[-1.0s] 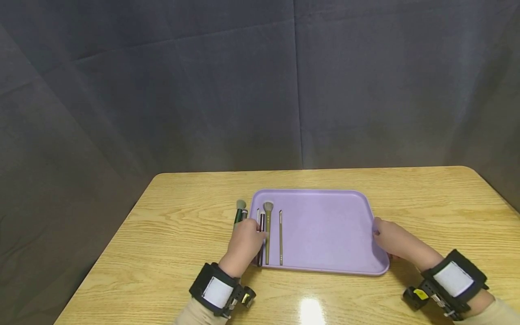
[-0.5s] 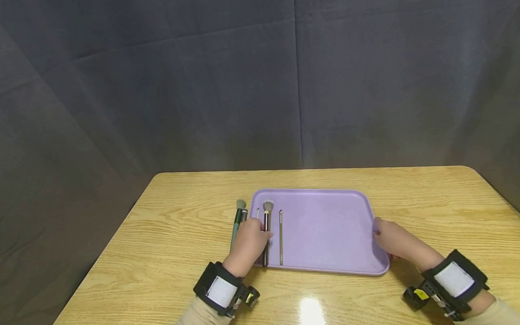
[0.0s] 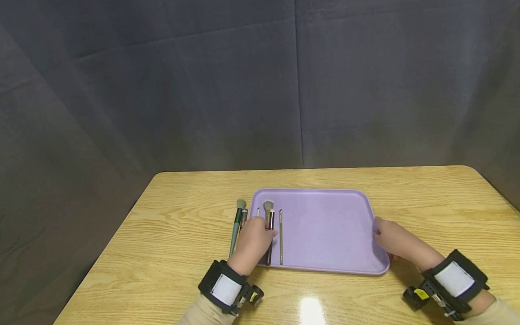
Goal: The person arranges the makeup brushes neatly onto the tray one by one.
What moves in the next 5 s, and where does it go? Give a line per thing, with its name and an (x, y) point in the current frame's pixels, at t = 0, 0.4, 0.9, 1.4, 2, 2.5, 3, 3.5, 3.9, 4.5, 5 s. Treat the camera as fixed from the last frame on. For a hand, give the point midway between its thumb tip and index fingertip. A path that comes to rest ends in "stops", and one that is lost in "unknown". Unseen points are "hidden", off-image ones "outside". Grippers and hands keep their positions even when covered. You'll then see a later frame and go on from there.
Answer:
short black makeup brush: (271, 237) (275, 237) (281, 237) (288, 238) (294, 240) stops
left hand: (274, 230) (278, 230) (283, 230) (290, 229) (296, 230) (295, 231) (292, 230) (280, 235) (267, 235) (248, 230) (239, 227)

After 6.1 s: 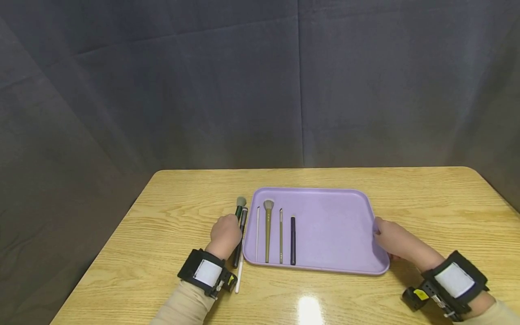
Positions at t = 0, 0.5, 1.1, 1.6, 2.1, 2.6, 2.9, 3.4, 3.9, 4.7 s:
green makeup brush: (236, 226) (235, 224) (238, 221) (243, 221) (249, 222) (253, 223) (256, 224) (260, 225) (265, 226) (274, 227)
left hand: (238, 225) (238, 227) (239, 224) (244, 226) (252, 227) (255, 226) (258, 225) (262, 225) (267, 229) (276, 229)

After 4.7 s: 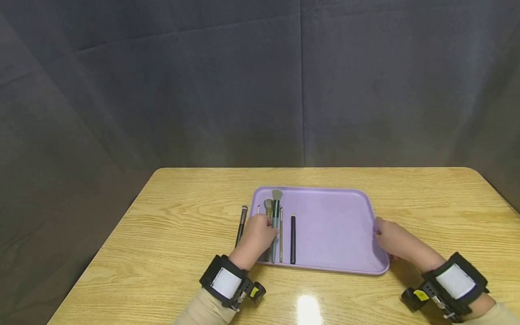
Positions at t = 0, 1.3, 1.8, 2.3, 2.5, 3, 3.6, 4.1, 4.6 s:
green makeup brush: (275, 226) (295, 225) (302, 227) (307, 232) stops
left hand: (276, 228) (295, 227) (301, 229) (305, 231) (304, 229) (305, 228) (304, 230) (285, 232) (259, 227)

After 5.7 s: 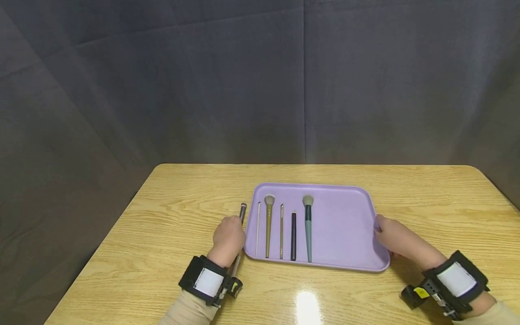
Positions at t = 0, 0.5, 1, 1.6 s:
black makeup brush with silver ferrule: (238, 233) (234, 231) (237, 227) (249, 225)
left hand: (241, 226) (239, 228) (241, 225) (251, 222)

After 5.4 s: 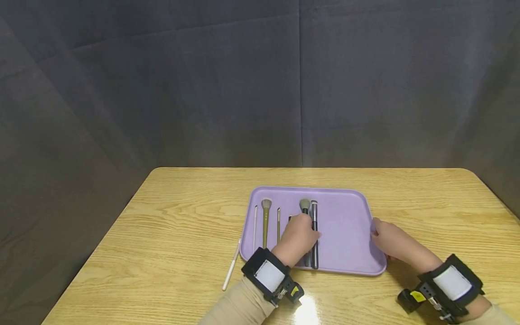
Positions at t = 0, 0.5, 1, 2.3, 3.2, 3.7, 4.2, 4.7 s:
left hand: (314, 231) (320, 229) (316, 225) (301, 233) (278, 240) (271, 242) (262, 244) (245, 248)

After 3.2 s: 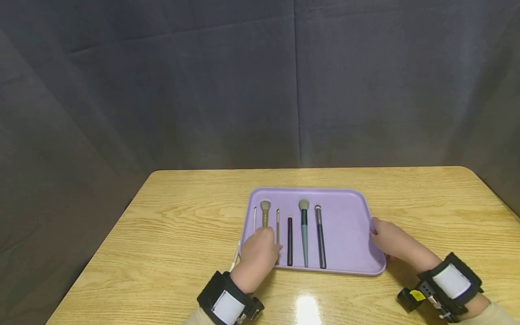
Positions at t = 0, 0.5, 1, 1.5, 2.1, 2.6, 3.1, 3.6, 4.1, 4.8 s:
white makeup brush: (233, 265) (233, 265) (233, 265) (233, 265) (233, 265) (233, 265) (233, 263) (233, 262) (236, 256) (249, 250)
left hand: (278, 241) (271, 243) (262, 245) (244, 250) (235, 259) (236, 255) (242, 248) (239, 250) (241, 247) (250, 236)

